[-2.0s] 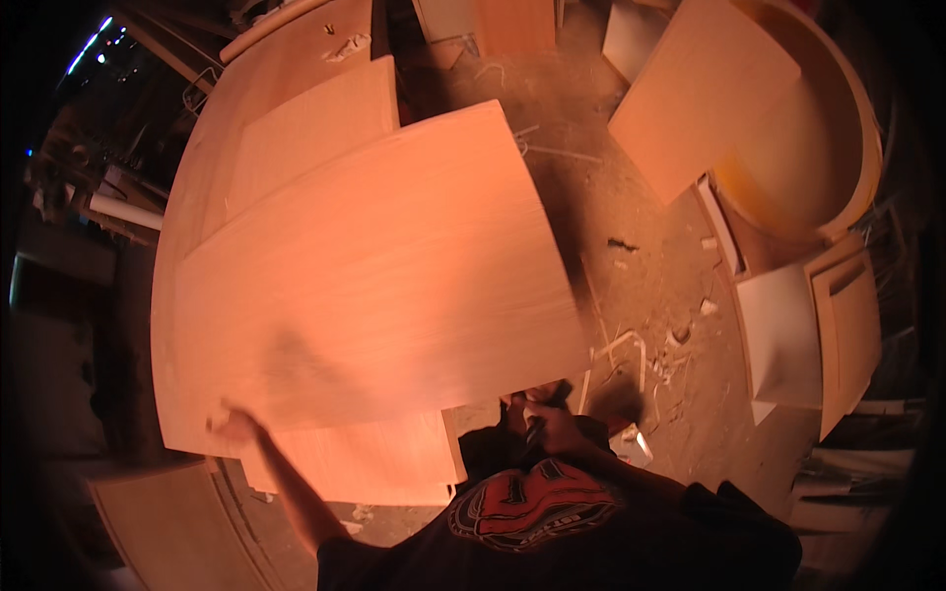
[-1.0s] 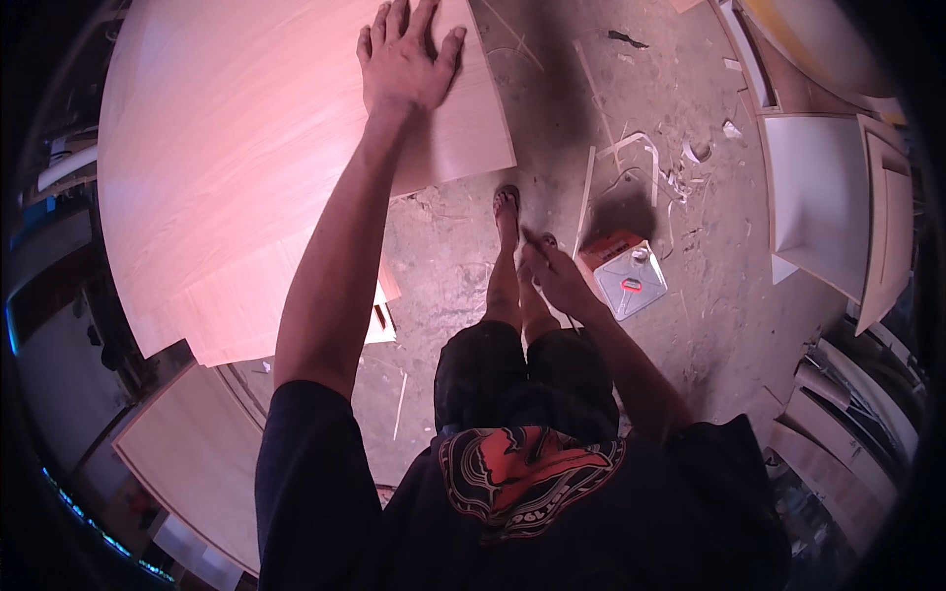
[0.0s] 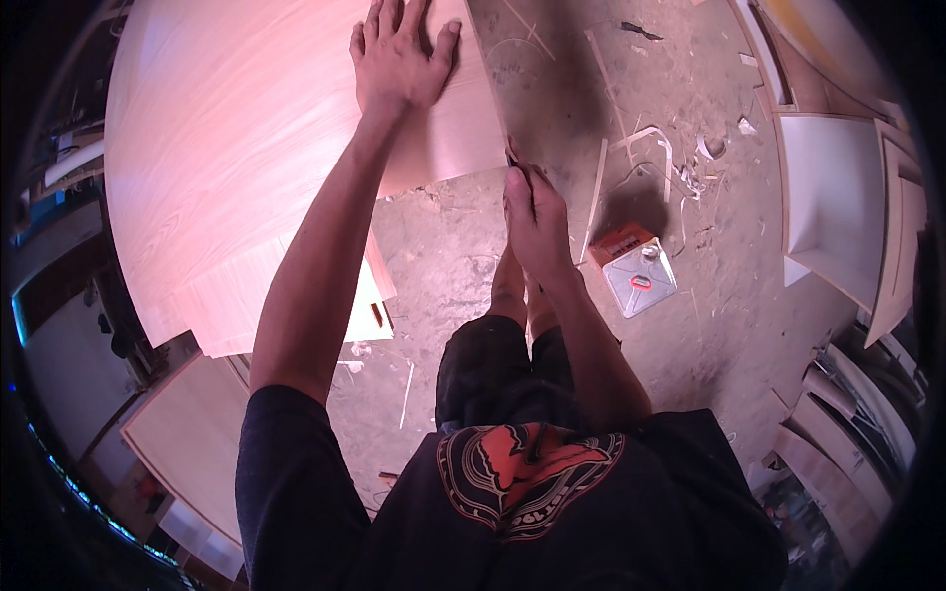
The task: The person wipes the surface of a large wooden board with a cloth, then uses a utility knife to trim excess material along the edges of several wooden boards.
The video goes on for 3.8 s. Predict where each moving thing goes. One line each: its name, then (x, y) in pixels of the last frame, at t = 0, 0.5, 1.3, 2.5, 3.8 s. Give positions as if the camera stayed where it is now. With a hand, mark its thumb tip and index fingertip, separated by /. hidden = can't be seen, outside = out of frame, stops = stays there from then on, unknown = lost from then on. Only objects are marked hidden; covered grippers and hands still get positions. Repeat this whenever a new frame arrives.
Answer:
large veneered wooden board: (296, 103) (296, 103) (296, 103) (329, 183) (306, 180)
flat dark metal trimming blade: (513, 157) (478, 26) outside (636, 45) (503, 171)
left hand: (457, 21)/outside (447, 39)/(432, 3) (464, 102)/(443, 67) (416, 416)/(456, 402) (422, 113)/(367, 84)
right hand: (511, 176)/(508, 149) (474, 23)/(473, 17) outside (599, 37)/(592, 34) (491, 164)/(508, 169)

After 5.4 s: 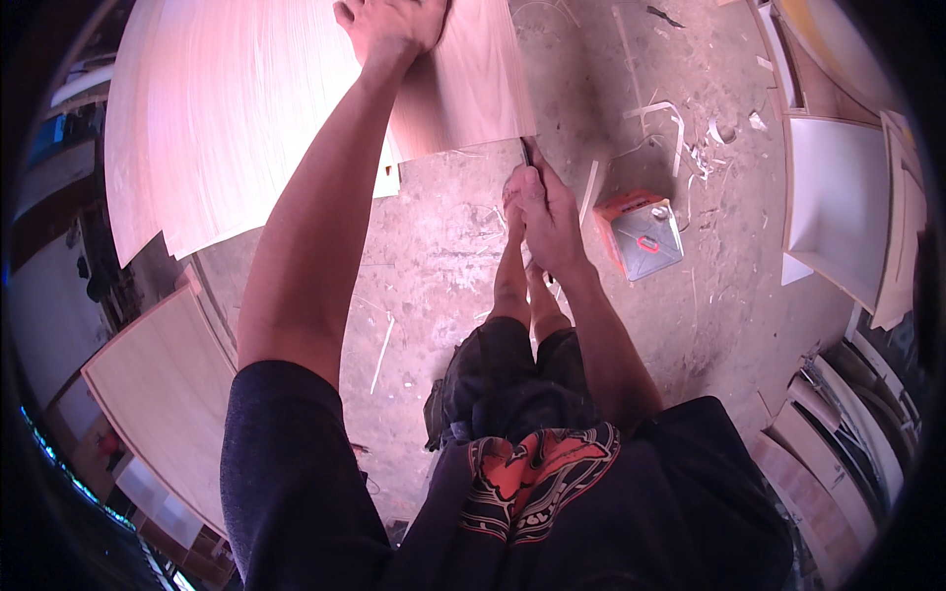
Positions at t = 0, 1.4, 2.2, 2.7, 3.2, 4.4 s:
large veneered wooden board: (303, 96) (303, 96) (303, 96) (303, 96) (349, 55) (358, 6)
flat dark metal trimming blade: (528, 155) outside outside hidden hidden hidden
left hand: outside (462, 19)/outside (472, 82)/(432, 60) (469, 159)/(451, 125) (490, 110)/(440, 104) (351, 131)/(384, 117)
right hand: (524, 173)/(522, 144) outside outside unknown

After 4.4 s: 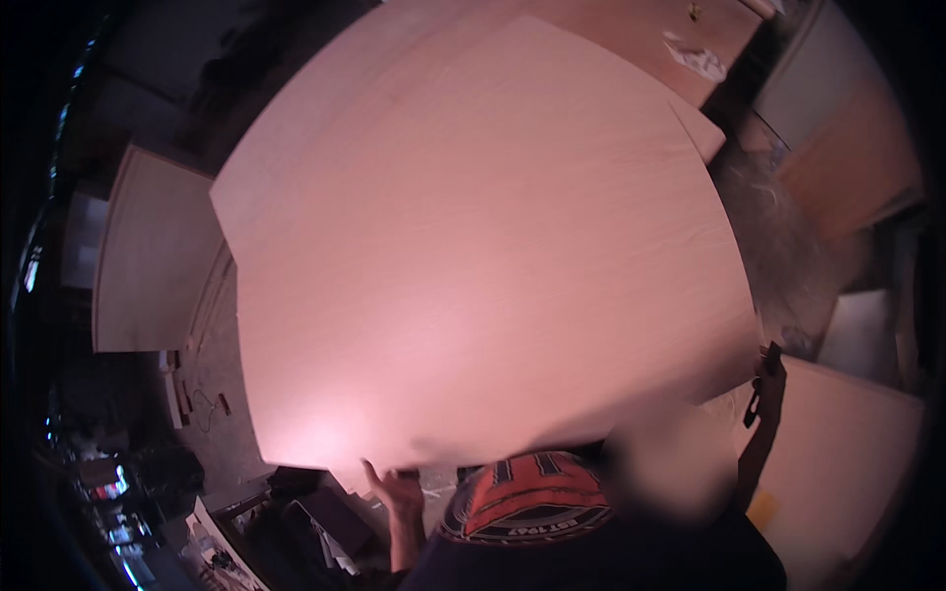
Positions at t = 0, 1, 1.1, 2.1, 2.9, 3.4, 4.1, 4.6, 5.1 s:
large veneered wooden board: (495, 273) (440, 297) (443, 303) (430, 303) stops
flat dark metal trimming blade: (764, 381) (480, 531) (476, 534) (500, 506) (565, 446) (629, 365) (682, 447) (752, 356) (668, 65)
left hand: (359, 462)/(387, 446) (533, 461)/(554, 430) (539, 456)/(558, 422) (571, 395)/(571, 342) (551, 408)/(551, 365) (531, 416)/(532, 371) (522, 389)/(492, 357) (671, 240)/(613, 216) (628, 435)/(608, 423)
right hand: (756, 358)/(759, 344) (480, 516)/(491, 507) (476, 520)/(492, 507) (501, 492)/(519, 478) (559, 435)/(578, 415) (623, 350)/(636, 332) (677, 378)/(678, 386) (737, 319)/(742, 318) (663, 72)/(662, 58)

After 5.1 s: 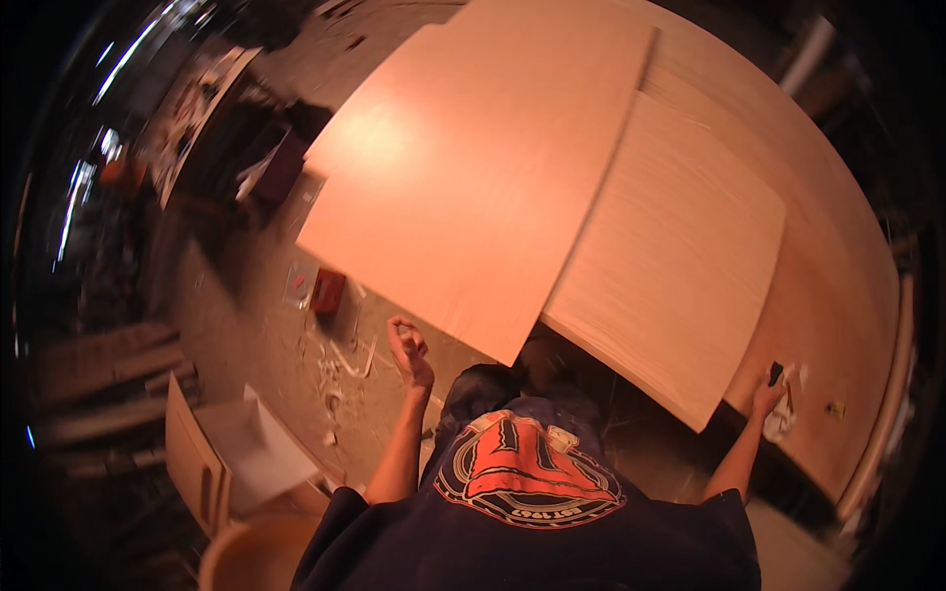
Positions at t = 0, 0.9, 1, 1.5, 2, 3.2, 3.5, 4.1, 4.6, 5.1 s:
large veneered wooden board: (480, 177) (489, 174) (499, 168) (547, 240) (527, 318) (616, 464) outside outside outside outside
left hand: (403, 333)/(414, 322) (348, 201)/(343, 219) (352, 210)/(350, 229) (428, 362)/(433, 370) (373, 361)/(383, 371) (486, 301)/(502, 301) (635, 428)/(658, 414) outside outside (734, 549)/(730, 549)
right hand: (766, 370)/(781, 370) (553, 387)/(543, 391) (539, 378)/(531, 380) (512, 438)/(496, 418) (501, 509)/(502, 497) outside outside unknown

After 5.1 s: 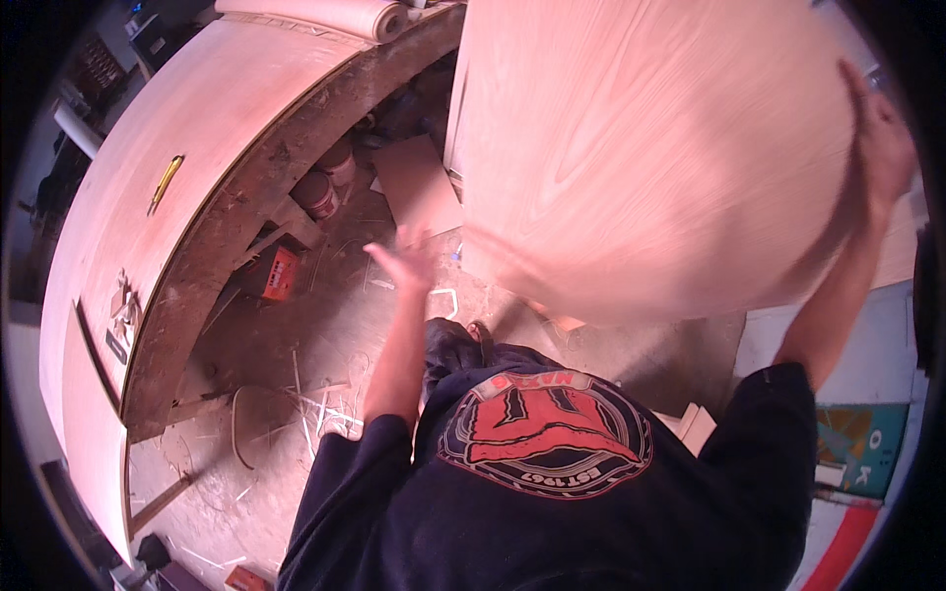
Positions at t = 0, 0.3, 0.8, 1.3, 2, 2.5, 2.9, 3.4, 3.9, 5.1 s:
large veneered wooden board: (650, 163) (638, 178) (609, 204) (599, 185) (328, 296) hidden hidden hidden hidden hidden
flat dark metal trimming blade: (115, 347) (115, 347) (115, 347) (115, 347) (115, 347) (124, 340) (158, 297) (97, 367) (94, 430) hidden
veneered wooden board with overhanging edges: (92, 428) (92, 428) (92, 428) (92, 428) (92, 428) (92, 428) (92, 428) (104, 475) (106, 491) (105, 482)
left hand: (372, 250)/(414, 234) (312, 375)/(328, 377) (399, 365)/(402, 371) (376, 399)/(381, 403) (304, 517)/(313, 512) (377, 510)/(387, 499) (285, 533)/(293, 529) (145, 532)/(150, 529) (146, 538)/(151, 539) outside
right hand: (820, 63)/(841, 102) (742, 121)/(766, 151) (722, 153)/(744, 164) (686, 115)/(692, 109) (150, 319)/(147, 302) (155, 314)/(152, 289) (178, 262)/(186, 250) (123, 338)/(128, 326) (115, 404)/(116, 389) (114, 548)/(108, 539)

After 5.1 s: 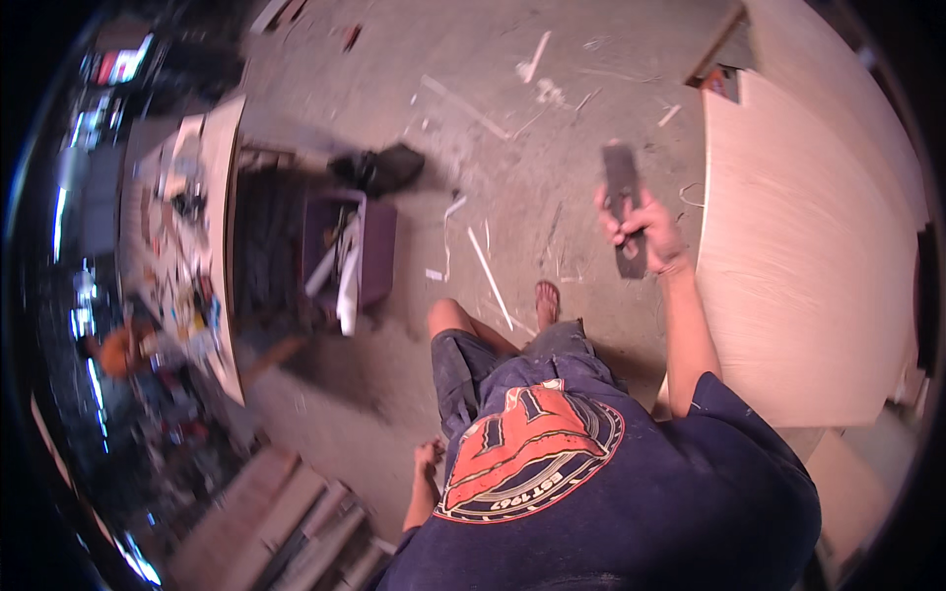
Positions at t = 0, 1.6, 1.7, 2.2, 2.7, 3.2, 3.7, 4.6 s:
flat dark metal trimming blade: (624, 210) (684, 123) (688, 116) (698, 93) (697, 98) (694, 111) (700, 103) (699, 114)
left hand: (437, 432)/(440, 436) (688, 175)/(721, 224) (692, 177)/(725, 225) (694, 134)/(706, 191) (699, 135)/(705, 179) (701, 144)/(709, 183) (699, 143)/(709, 183) (698, 146)/(700, 177)
right hand: (630, 223)/(610, 170) (666, 131)/(656, 155) (667, 120)/(657, 143) (681, 100)/(672, 124) (689, 112)/(677, 139) (691, 126)/(677, 154) (696, 121)/(683, 145) (695, 132)/(683, 157)

